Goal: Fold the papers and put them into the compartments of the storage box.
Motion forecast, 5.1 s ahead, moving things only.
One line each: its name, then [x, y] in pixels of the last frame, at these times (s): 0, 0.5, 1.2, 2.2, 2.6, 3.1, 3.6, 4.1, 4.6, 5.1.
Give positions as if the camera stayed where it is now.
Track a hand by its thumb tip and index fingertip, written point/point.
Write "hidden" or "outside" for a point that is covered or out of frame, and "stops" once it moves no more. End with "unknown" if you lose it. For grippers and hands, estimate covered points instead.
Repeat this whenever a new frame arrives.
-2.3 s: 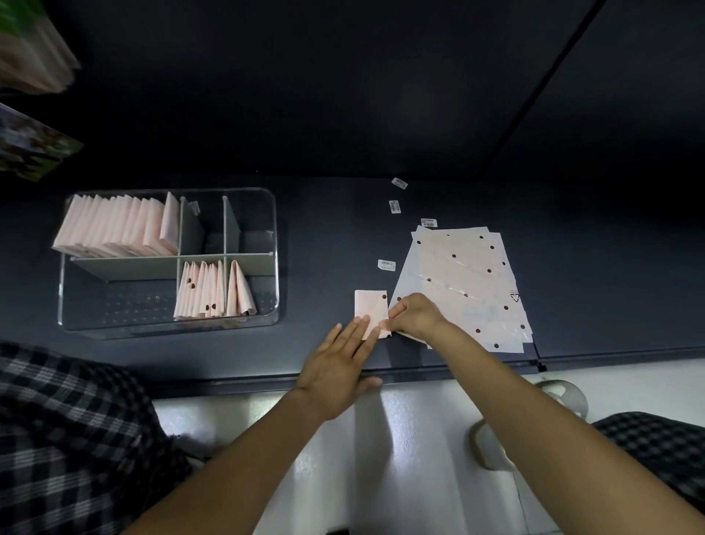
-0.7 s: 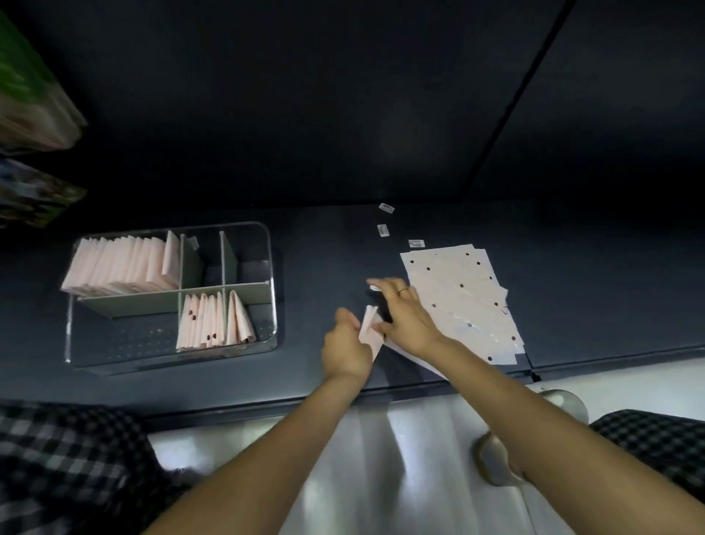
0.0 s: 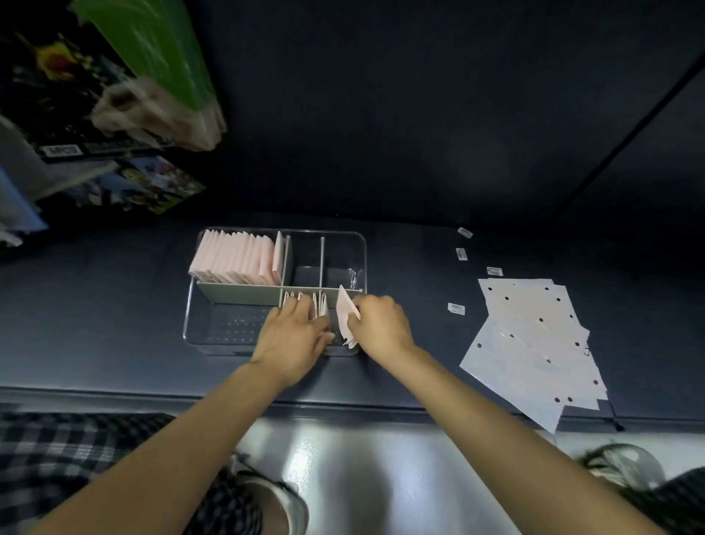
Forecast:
pink dotted paper bag: [347, 314] [335, 328] [345, 317] stops
pink dotted paper bag: [524, 359] [524, 359] [518, 352] [448, 354] [444, 353] [444, 352] [443, 352] [444, 337] stops
left hand: [333, 328]/[326, 324] [325, 325]/[332, 310] [417, 394]/[423, 367] [427, 350]/[417, 321] [439, 417]/[435, 362] [440, 424]/[441, 369] [438, 397]/[434, 359] [425, 338]/[413, 306] [453, 382]/[446, 334] [452, 381]/[444, 335]
right hand: [357, 312]/[356, 315] [337, 316]/[338, 326] [507, 389]/[507, 389] [478, 334]/[475, 336] [473, 325]/[474, 329] [457, 419]/[459, 381] [503, 399]/[480, 366] [477, 337]/[482, 327] [469, 332]/[470, 308] [501, 372]/[480, 348]

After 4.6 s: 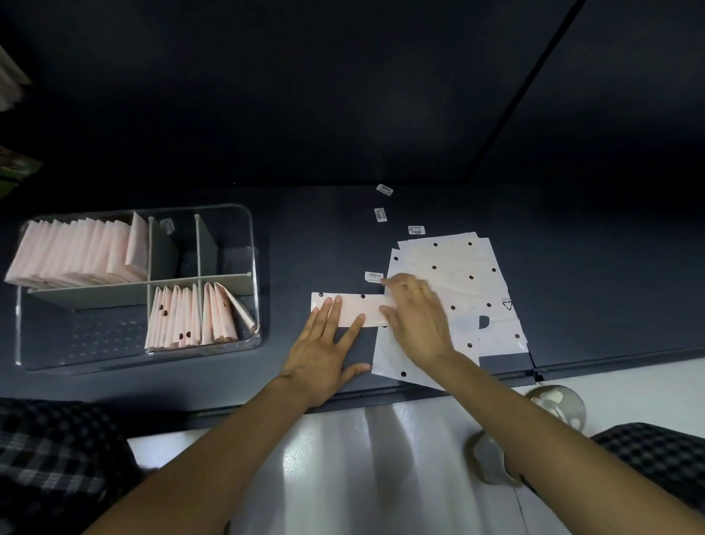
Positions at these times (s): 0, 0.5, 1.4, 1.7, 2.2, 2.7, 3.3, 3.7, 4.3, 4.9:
pink dotted paper bag: [361, 310] [361, 310] [352, 323] [350, 322] [350, 334] [351, 328] [345, 350] [318, 335] [235, 297] [232, 312]
left hand: [369, 360]/[361, 308] [368, 359]/[360, 308] [335, 341]/[337, 341] [350, 367]/[344, 336] [375, 397]/[353, 335] [370, 395]/[350, 338] [334, 357]/[331, 354] [293, 319]/[296, 308] [222, 320]/[223, 319] [214, 326]/[217, 313]
right hand: [384, 302]/[385, 276] [423, 340]/[400, 318] [363, 328]/[378, 343] [361, 322]/[379, 336] [340, 315]/[332, 312] [354, 308]/[353, 298] [348, 332]/[353, 328] [318, 322]/[321, 327] [239, 290]/[244, 304] [240, 310]/[234, 321]

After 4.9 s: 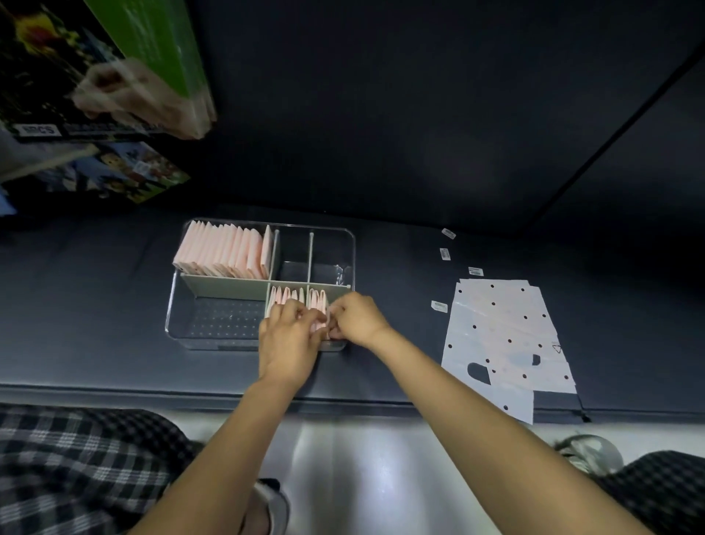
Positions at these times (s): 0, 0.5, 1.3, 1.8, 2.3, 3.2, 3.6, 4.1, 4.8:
pink dotted paper bag: [490, 344] [489, 348] [466, 358] [459, 357] [458, 356] [458, 353] [460, 341] stops
left hand: [318, 325]/[318, 315] [404, 381]/[405, 359] [430, 378]/[420, 341] [423, 351]/[413, 333] [448, 415]/[449, 364] [443, 377]/[442, 352] [429, 325]/[423, 306] [473, 378]/[466, 331] [468, 372]/[459, 330]
right hand: [339, 316]/[331, 324] [478, 415]/[481, 375] [479, 338]/[475, 344] [460, 330]/[462, 333] [466, 321]/[466, 317] [502, 393]/[491, 381] [497, 340]/[501, 343] [495, 336]/[505, 325] [509, 366]/[486, 334]

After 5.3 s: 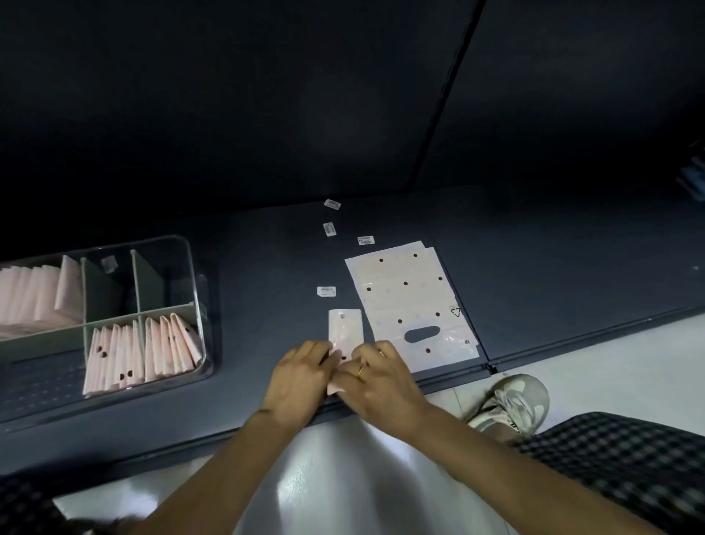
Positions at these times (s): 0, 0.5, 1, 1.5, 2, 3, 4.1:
pink dotted paper bag: [345, 341] [351, 339] [351, 338] [350, 345] [349, 347] [220, 328] [180, 340]
left hand: [321, 401]/[334, 368] [327, 347]/[329, 347] [366, 392]/[350, 340] [375, 401]/[363, 347] [348, 352]/[339, 352] [193, 352]/[185, 356] [171, 363]/[173, 346]
right hand: [346, 382]/[337, 383] [357, 344]/[371, 359] [358, 341]/[370, 359] [349, 320]/[335, 317] [345, 325]/[332, 312] [236, 321]/[228, 325] [276, 342]/[273, 329]

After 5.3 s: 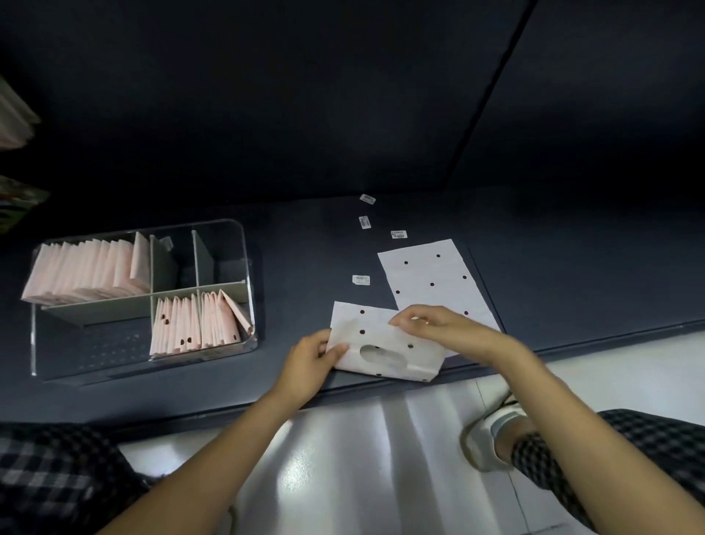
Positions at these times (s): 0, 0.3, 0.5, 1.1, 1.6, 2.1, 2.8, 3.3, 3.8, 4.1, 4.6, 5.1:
pink dotted paper bag: [386, 342] [383, 341] [381, 341] [373, 337] [377, 338] [379, 333] [377, 323] [376, 321] [377, 322] [373, 317] [378, 333] [382, 329]
left hand: [345, 345]/[352, 342] [340, 327]/[329, 312] [362, 364]/[360, 338] [377, 414]/[367, 353] [337, 388]/[331, 368] [347, 360]/[345, 340] [388, 352]/[380, 308] [386, 359]/[375, 307] [386, 359]/[390, 320] [387, 356]/[377, 327] [370, 349]/[364, 345] [364, 334]/[360, 334]
right hand: [396, 323]/[388, 331] [396, 317]/[398, 324] [394, 313]/[398, 321] [396, 337]/[388, 327] [411, 388]/[414, 375] [415, 355]/[408, 349] [414, 310]/[418, 314] [381, 324]/[388, 299] [425, 356]/[413, 327] [418, 340]/[413, 336] [386, 353]/[392, 352] [392, 336]/[396, 340]

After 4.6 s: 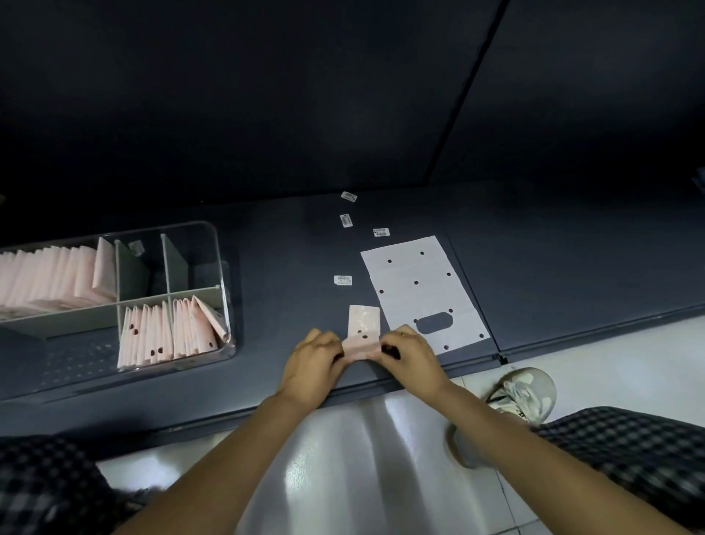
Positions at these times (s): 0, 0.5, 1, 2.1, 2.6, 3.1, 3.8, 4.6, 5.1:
pink dotted paper bag: [362, 334] [366, 330] [367, 331] [350, 329] [282, 352] [233, 300] [210, 313] [215, 319] [215, 319]
pink dotted paper bag: [421, 295] [421, 295] [421, 295] [421, 295] [421, 295] [421, 295] [421, 295] [419, 306] [392, 313]
left hand: [353, 352]/[348, 347] [347, 337]/[343, 336] [379, 392]/[376, 340] [345, 342]/[331, 337] [268, 331]/[265, 328] [225, 364]/[216, 337] [202, 346]/[197, 312] [316, 376]/[319, 341] [355, 377]/[366, 330]
right hand: [369, 355]/[376, 354] [375, 338]/[379, 341] [391, 319]/[388, 330] [366, 318]/[365, 318] [282, 352]/[290, 355] [230, 301]/[231, 301] [205, 308]/[207, 331] [396, 373]/[409, 351] [369, 351]/[368, 353]

